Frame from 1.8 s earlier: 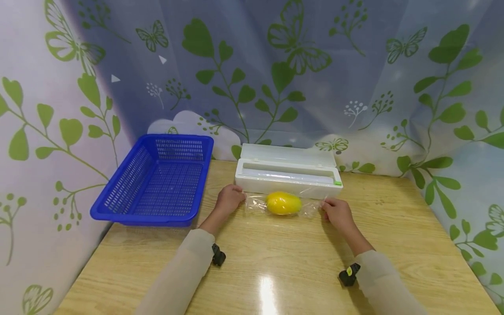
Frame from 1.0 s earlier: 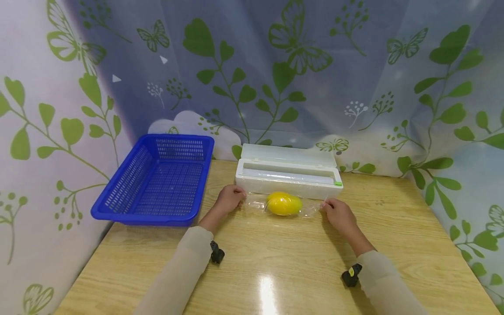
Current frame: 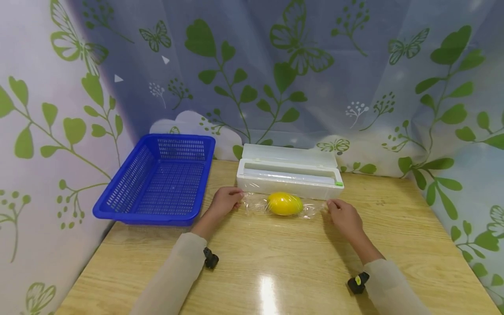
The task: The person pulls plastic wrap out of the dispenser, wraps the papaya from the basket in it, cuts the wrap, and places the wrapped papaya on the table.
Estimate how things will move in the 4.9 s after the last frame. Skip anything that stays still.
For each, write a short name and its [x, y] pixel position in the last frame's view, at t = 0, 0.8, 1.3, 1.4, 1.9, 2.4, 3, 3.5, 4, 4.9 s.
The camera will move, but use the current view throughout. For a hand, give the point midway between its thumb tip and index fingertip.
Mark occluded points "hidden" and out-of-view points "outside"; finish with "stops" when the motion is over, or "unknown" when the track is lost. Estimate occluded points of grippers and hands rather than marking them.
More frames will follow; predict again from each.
left hand: [244, 192] [275, 197] [276, 195] [276, 195] [278, 193] [279, 194] [284, 191] [303, 186] [319, 183] [338, 182]
right hand: [324, 200] [293, 202] [292, 201] [291, 201] [292, 199] [293, 197] [305, 191] [329, 181] [330, 180] [332, 179]

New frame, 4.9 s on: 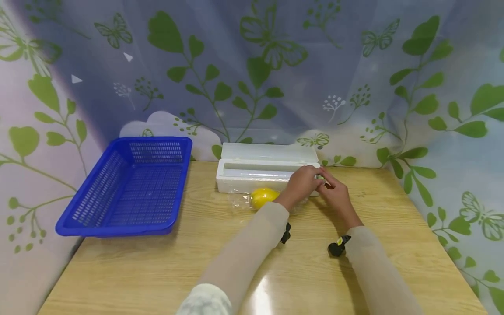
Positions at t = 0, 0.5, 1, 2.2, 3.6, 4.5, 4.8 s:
left hand: [320, 177] [321, 178] [318, 177] [280, 176] [217, 174] [234, 175] [235, 176]

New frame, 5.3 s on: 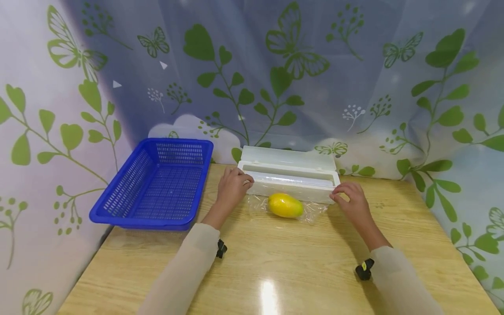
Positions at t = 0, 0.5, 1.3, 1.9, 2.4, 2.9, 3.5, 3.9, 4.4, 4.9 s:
yellow papaya: [285, 206] [285, 206] [284, 213] [284, 216] [282, 216] [282, 215] [282, 215] [283, 214] [285, 211] [285, 208]
sheet of clear plastic wrap: [286, 202] [286, 205] [285, 212] [285, 216] [282, 217] [282, 215] [282, 215] [283, 215] [283, 211] [284, 208]
left hand: [253, 182] [251, 186] [245, 205] [249, 208] [251, 198] [249, 207] [250, 206] [252, 209] [256, 206] [258, 195]
right hand: [328, 194] [330, 197] [331, 214] [323, 213] [312, 215] [314, 219] [313, 214] [309, 218] [303, 218] [305, 212]

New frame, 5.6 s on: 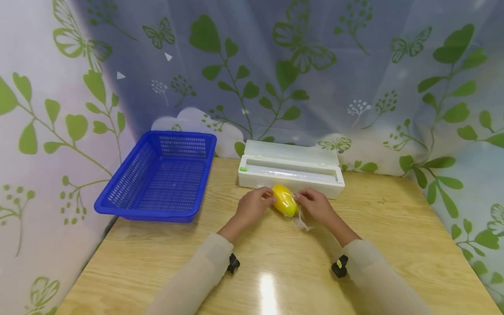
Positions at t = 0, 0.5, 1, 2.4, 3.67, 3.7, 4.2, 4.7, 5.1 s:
yellow papaya: [284, 200] [283, 203] [284, 207] [284, 213] stops
sheet of clear plastic wrap: [286, 203] [284, 208] [284, 212] stops
left hand: [275, 194] [275, 197] [277, 198] [287, 204] [286, 203] stops
right hand: [294, 194] [289, 195] [290, 201] [291, 211] [280, 244] [280, 244] [287, 222] [285, 203] [285, 201]

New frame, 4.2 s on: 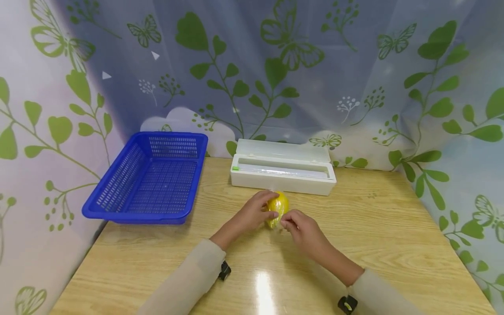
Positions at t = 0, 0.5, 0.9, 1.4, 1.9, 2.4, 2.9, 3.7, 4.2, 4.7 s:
right hand: [280, 220] [277, 201] [278, 199] [279, 202] [273, 207] [276, 205] [278, 202] [278, 194] stops

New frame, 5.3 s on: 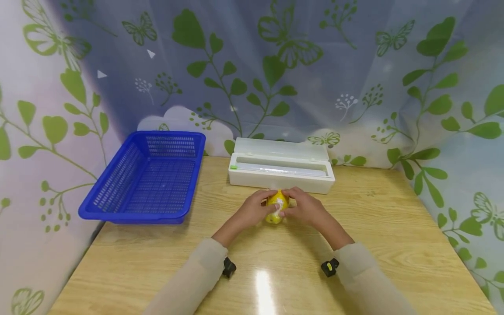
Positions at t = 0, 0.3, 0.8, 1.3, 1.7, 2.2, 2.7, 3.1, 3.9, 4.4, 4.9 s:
sheet of clear plastic wrap: [276, 208] [276, 209] [277, 209] [278, 208] [279, 209] [280, 211] [284, 215] stops
right hand: [279, 200] [279, 195] [282, 196] [281, 197] [282, 200] [286, 203] [290, 210] [292, 230] [289, 239] [292, 227] [289, 227]

